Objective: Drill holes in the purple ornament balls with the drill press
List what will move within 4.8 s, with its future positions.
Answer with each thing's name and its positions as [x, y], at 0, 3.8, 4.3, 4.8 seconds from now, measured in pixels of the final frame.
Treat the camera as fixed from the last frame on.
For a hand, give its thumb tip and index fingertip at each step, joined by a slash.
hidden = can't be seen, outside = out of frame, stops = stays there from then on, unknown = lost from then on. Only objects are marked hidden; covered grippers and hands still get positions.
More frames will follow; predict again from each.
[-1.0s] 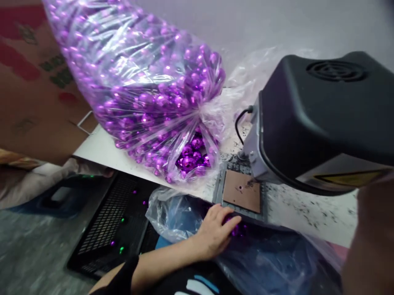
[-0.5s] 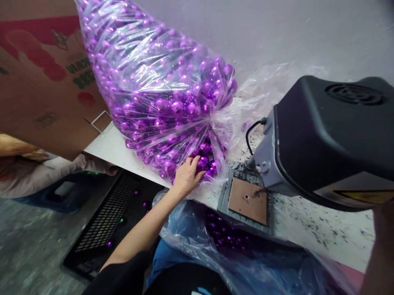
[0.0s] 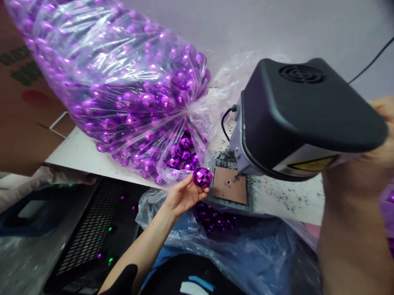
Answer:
purple ornament ball: [202, 177] [209, 224] hidden hidden
left hand: [195, 173]/[208, 174] [217, 238]/[212, 214] [187, 155]/[192, 155] [182, 148]/[180, 139]

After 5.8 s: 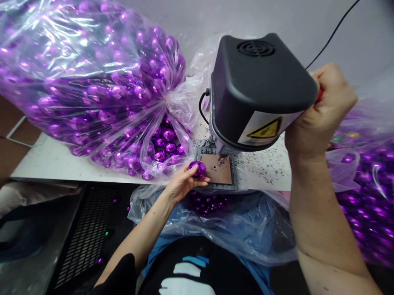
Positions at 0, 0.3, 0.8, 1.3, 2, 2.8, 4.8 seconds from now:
purple ornament ball: [197, 170] [202, 164] [215, 164] [215, 161] [212, 162] [218, 164] [218, 165]
left hand: [197, 164]/[202, 164] [210, 167]/[205, 157] [220, 169]/[217, 157] [219, 165]/[215, 153] [217, 166]/[213, 154] [224, 169]/[218, 161] [225, 169]/[221, 159]
right hand: [298, 74]/[305, 100] [304, 67]/[302, 98] [315, 68]/[297, 98] [296, 78]/[308, 102] [318, 69]/[302, 97] [313, 66]/[302, 97] unknown

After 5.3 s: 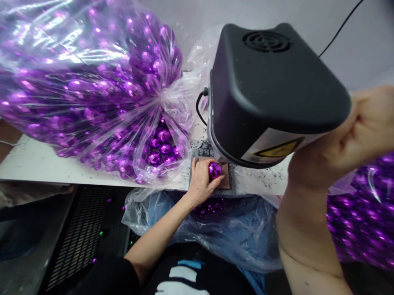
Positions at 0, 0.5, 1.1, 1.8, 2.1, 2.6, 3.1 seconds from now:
purple ornament ball: hidden hidden [155, 132] [202, 176] [200, 166] [209, 166] [215, 169]
left hand: [221, 177]/[215, 164] [208, 216]/[207, 193] [159, 134]/[159, 126] [200, 168]/[206, 170] [202, 165]/[202, 159] [211, 168]/[208, 157] [220, 176]/[216, 164]
right hand: [351, 103]/[313, 127] [327, 76]/[314, 111] [323, 74]/[318, 108] [325, 71]/[325, 105] [321, 69]/[329, 107] [358, 64]/[322, 105] [352, 64]/[323, 106]

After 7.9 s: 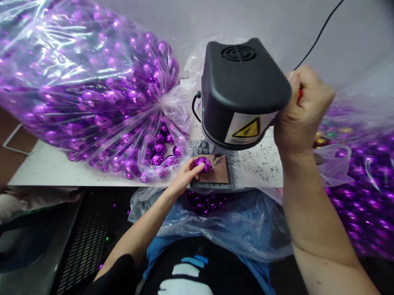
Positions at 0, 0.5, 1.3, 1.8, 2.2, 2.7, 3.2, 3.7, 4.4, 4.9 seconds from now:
red drill press feed handle: [300, 95] [300, 94] [281, 140] [272, 162] [266, 169] [261, 169] [270, 166] hidden hidden hidden
purple ornament ball: [203, 166] [213, 164] [213, 164] [213, 165] [214, 165] [213, 166] [214, 165] [209, 206] hidden hidden
purple ornament ball: hidden hidden hidden hidden hidden hidden hidden hidden [178, 150] [184, 165]
left hand: [205, 162]/[205, 160] [217, 168]/[213, 158] [219, 168]/[214, 160] [219, 169]/[215, 162] [220, 169]/[217, 164] [220, 169]/[215, 163] [218, 169]/[214, 158] [213, 214]/[214, 193] [185, 153]/[181, 146] [176, 158]/[187, 154]
right hand: [283, 67]/[289, 98] [286, 65]/[291, 99] [299, 80]/[281, 106] [263, 161]/[265, 159] [257, 166]/[255, 162] [258, 174]/[253, 165] [262, 163]/[257, 156] [286, 80]/[294, 106] [283, 77]/[294, 105] [284, 74]/[299, 103]

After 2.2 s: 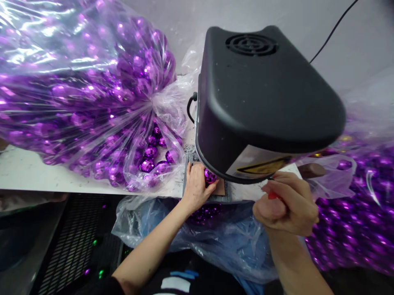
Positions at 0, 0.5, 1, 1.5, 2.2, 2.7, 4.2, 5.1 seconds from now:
purple ornament ball: [210, 175] [209, 175] [210, 175] [202, 221] hidden hidden hidden hidden
purple ornament ball: hidden hidden hidden hidden [172, 155] [175, 178] [210, 174] [210, 174]
left hand: [216, 180]/[213, 173] [217, 180]/[212, 172] [215, 180]/[210, 167] [207, 231]/[209, 208] [179, 159]/[176, 151] [166, 172]/[180, 164] [215, 176]/[211, 169] [216, 178]/[213, 169]
right hand: [261, 190]/[260, 184] [263, 201]/[257, 187] [268, 188]/[263, 177] [310, 87]/[318, 122] [308, 83]/[318, 121] [312, 80]/[325, 119] [348, 61]/[315, 112] unknown

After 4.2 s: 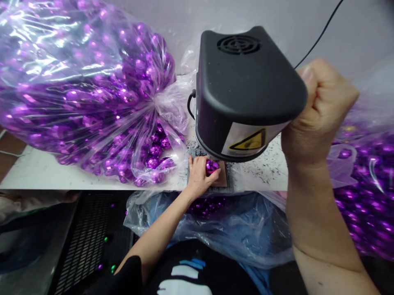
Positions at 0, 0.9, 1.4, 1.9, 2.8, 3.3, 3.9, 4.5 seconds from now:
red drill press feed handle: hidden hidden hidden [270, 178] [289, 158] hidden hidden hidden
purple ornament ball: [212, 167] [212, 168] [213, 168] [213, 169] [213, 168] [199, 212] hidden hidden
purple ornament ball: hidden hidden hidden hidden hidden hidden [164, 151] [187, 170]
left hand: [217, 169]/[213, 162] [217, 171]/[215, 163] [218, 172]/[216, 164] [218, 172]/[215, 166] [218, 172]/[214, 162] [209, 219]/[204, 193] [172, 159]/[170, 146] [187, 168]/[191, 164]

